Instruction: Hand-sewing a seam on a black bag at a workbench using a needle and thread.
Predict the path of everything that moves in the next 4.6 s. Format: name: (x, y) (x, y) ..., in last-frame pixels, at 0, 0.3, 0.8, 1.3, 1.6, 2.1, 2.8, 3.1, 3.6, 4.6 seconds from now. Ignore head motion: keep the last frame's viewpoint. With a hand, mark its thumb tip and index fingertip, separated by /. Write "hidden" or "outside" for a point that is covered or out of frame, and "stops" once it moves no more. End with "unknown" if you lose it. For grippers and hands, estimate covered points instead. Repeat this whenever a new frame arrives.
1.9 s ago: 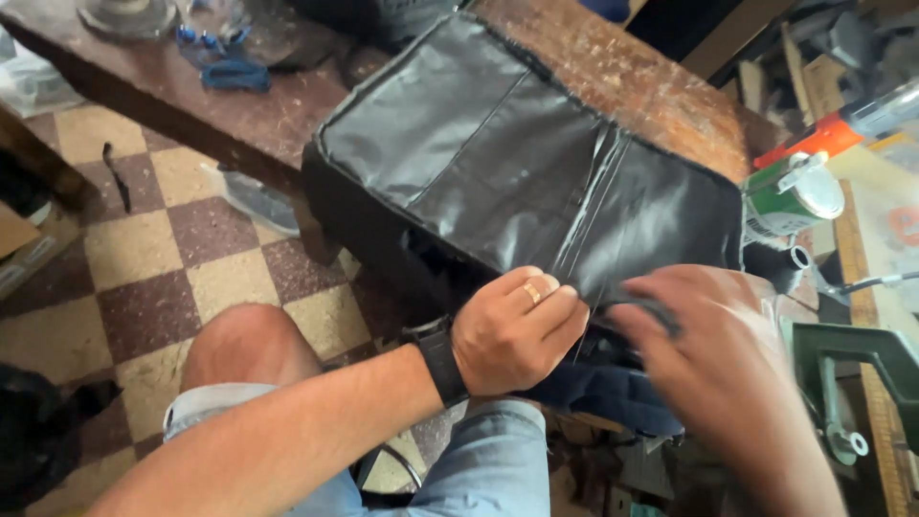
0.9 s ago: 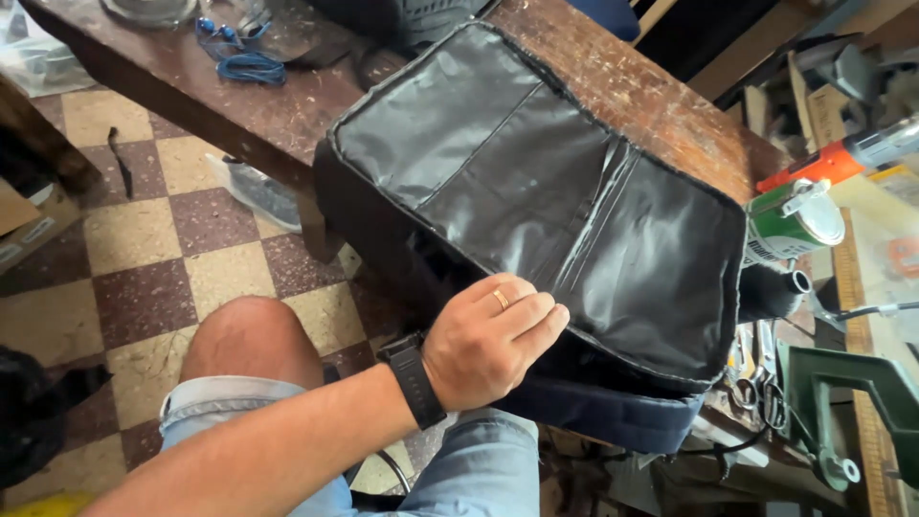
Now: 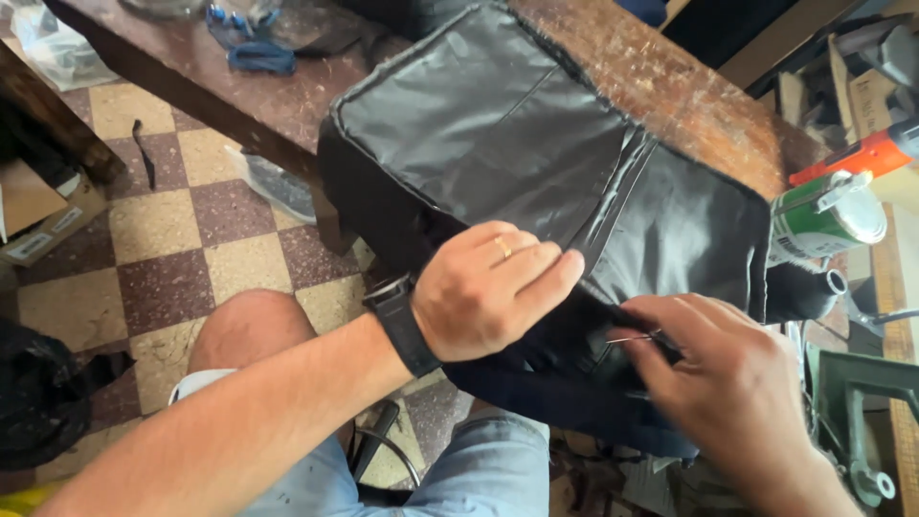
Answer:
black bag with navy trim: (546, 227) (549, 230) (552, 242) (553, 242) (554, 242) (557, 241) (557, 242) (556, 241) (553, 241) (545, 214)
curved sewing needle with thread: (629, 339) hidden hidden hidden hidden hidden hidden hidden hidden (612, 285)
left hand: (568, 259)/(575, 261) (558, 217)/(566, 234) (551, 236)/(567, 234) (594, 251)/(616, 249) (622, 248)/(604, 271) (616, 229)/(615, 246) (578, 254)/(586, 273) (618, 267)/(603, 266) (595, 263)/(584, 289) (559, 263)/(563, 297)
right hand: (621, 331)/(628, 307) (659, 286)/(656, 286) (659, 286)/(656, 274) (657, 285)/(656, 271) (659, 283)/(671, 274) (660, 281)/(660, 264) (667, 275)/(657, 246) (659, 284)/(656, 254) (651, 302)/(650, 264) (681, 265)/(633, 268)

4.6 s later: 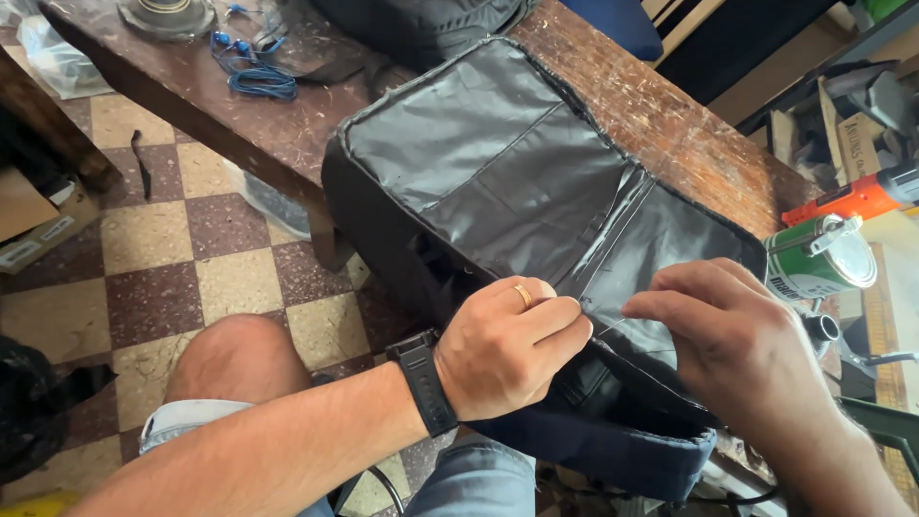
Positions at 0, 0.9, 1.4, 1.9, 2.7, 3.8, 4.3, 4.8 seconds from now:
black bag with navy trim: (543, 256) (543, 261) (537, 257) (540, 262) (542, 260) (528, 260) (520, 258) (526, 267)
curved sewing needle with thread: (609, 326) (600, 331) (583, 344) (605, 329) (600, 331) hidden hidden hidden
left hand: (556, 308)/(559, 341) (562, 307)/(563, 335) (560, 316)/(553, 340) (555, 313)/(551, 341) (555, 309)/(553, 337) (565, 318)/(547, 321) (567, 310)/(547, 317) (563, 312)/(546, 325)
right hand: (679, 309)/(631, 310) (665, 315)/(612, 319) (643, 335)/(588, 334) (649, 301)/(631, 311) (678, 308)/(629, 307) unknown

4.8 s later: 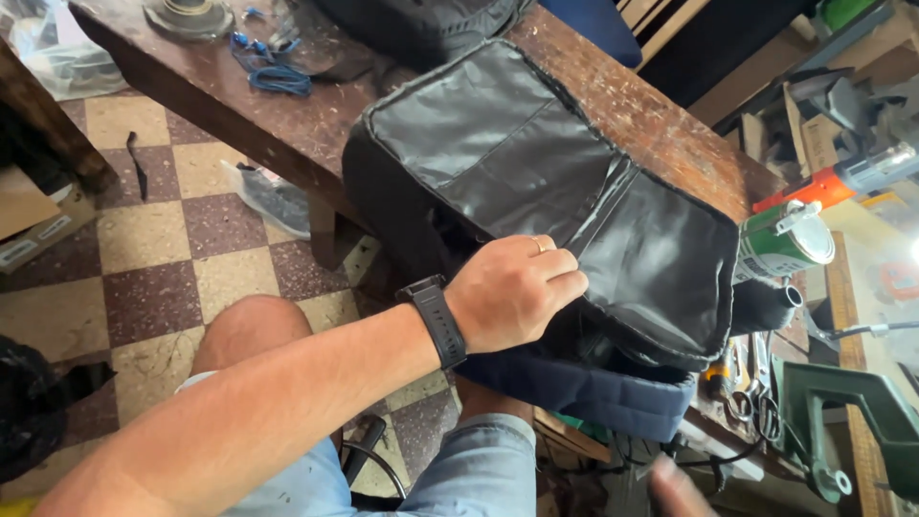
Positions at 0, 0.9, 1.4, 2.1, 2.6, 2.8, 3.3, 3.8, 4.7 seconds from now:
black bag with navy trim: (538, 241) (547, 242) (550, 240) (555, 241) (560, 242) (561, 239) (561, 238) (563, 227) (554, 226)
curved sewing needle with thread: hidden hidden hidden hidden hidden hidden hidden (555, 344) (602, 293)
left hand: (572, 278)/(557, 292) (506, 219)/(523, 234) (509, 214)/(512, 216) (566, 247)/(574, 233) (565, 251)/(583, 263) (597, 272)/(584, 268) (595, 255)/(579, 269) stops
right hand: (635, 448)/(673, 396) (694, 300)/(691, 295) (711, 275)/(702, 270) (708, 267)/(710, 266) (704, 275)/(706, 278) (700, 280)/(702, 283) (696, 282)/(698, 284) (590, 336)/(586, 318) (594, 321)/(581, 314)

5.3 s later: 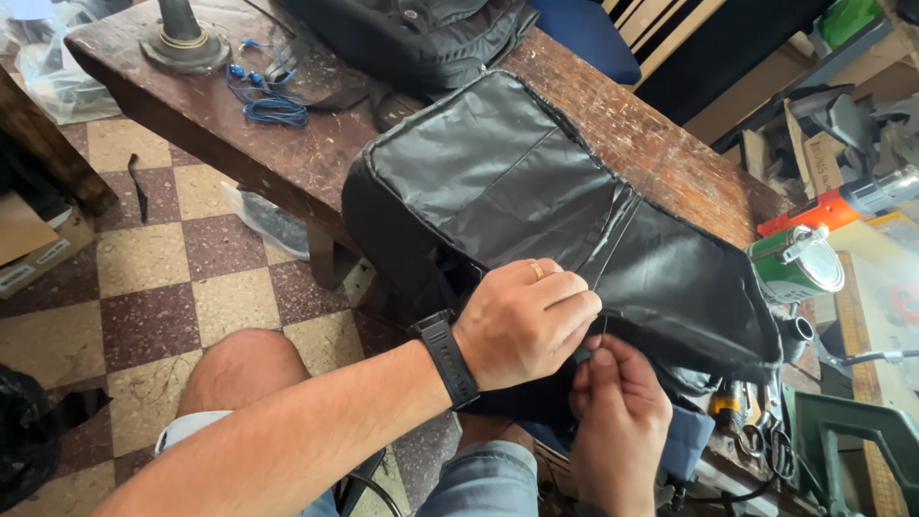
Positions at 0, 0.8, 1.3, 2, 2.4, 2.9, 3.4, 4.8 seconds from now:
curved sewing needle with thread: (605, 326) (598, 330) (596, 341) (591, 335) (588, 346) hidden hidden (589, 327)
left hand: (588, 300)/(589, 312) (591, 314)/(567, 335) (579, 305)/(574, 329) (575, 315)/(582, 317) (577, 308)/(574, 319) (568, 312)/(571, 322) (566, 326)/(565, 321) (559, 314)/(566, 326)
right hand: (601, 351)/(584, 343) (597, 346)/(584, 335) (585, 374)/(565, 371) (593, 394)/(604, 364) (613, 323)/(605, 327) (831, 211)/(838, 213) (740, 196)/(735, 169) (632, 294)/(605, 315)

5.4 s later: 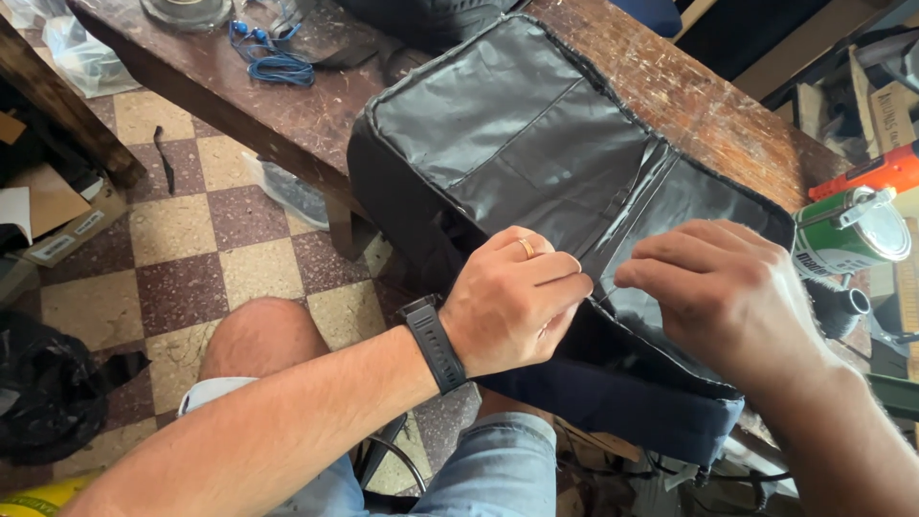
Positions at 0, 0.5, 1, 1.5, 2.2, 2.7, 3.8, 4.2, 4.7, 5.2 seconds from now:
curved sewing needle with thread: (609, 293) (596, 299) (609, 296) (579, 316) hidden hidden hidden hidden hidden hidden
left hand: (575, 279)/(576, 297) (581, 279)/(568, 299) (583, 279)/(572, 295) (578, 281)/(578, 291) (588, 272)/(562, 280) (549, 271)/(555, 277) (512, 215)/(532, 213) (521, 219)/(536, 224) (583, 232)/(584, 243) (612, 248)/(603, 256)
right hand: (672, 256)/(628, 283) (660, 285)/(606, 289) (682, 258)/(644, 273) (613, 308)/(602, 296) outside/(570, 507) (630, 509)/(682, 456) (683, 273)/(685, 267) stops

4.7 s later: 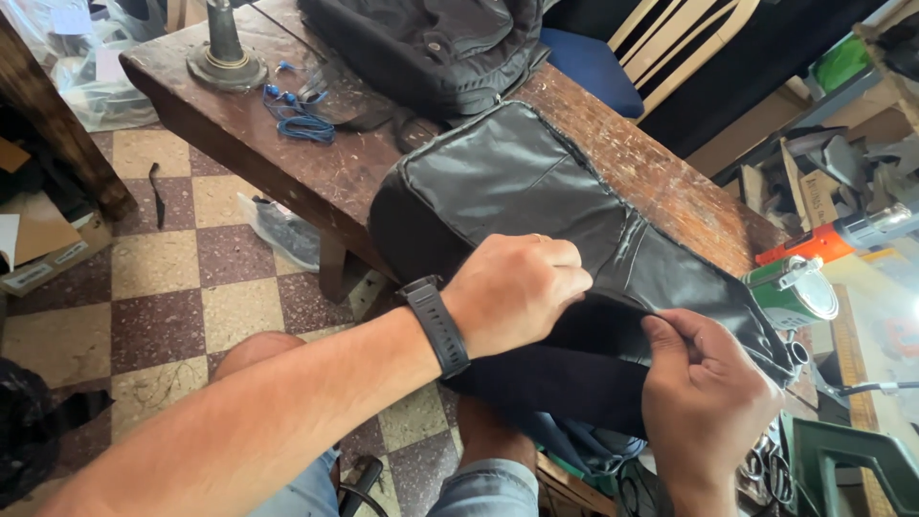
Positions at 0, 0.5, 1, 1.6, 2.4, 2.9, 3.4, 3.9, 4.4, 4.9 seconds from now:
curved sewing needle with thread: hidden hidden hidden (597, 319) (597, 321) (595, 330) (590, 337) (590, 329) (591, 321) (591, 313)
left hand: (576, 288)/(576, 297) (599, 302)/(592, 309) (594, 286)/(586, 297) (586, 293)/(585, 301) (584, 297)/(582, 308) (577, 303)/(581, 313) (580, 304)/(572, 322) (573, 316)/(576, 318) (560, 308)/(558, 317) (552, 303)/(557, 315)
right hand: (661, 320)/(663, 318) (660, 324)/(659, 320) (644, 386)/(643, 352) (589, 352)/(569, 342) (589, 347)/(569, 336) (588, 350)/(569, 344) (614, 314)/(612, 302) (848, 241)/(842, 226) (753, 325)/(750, 307) (659, 286)/(603, 300)

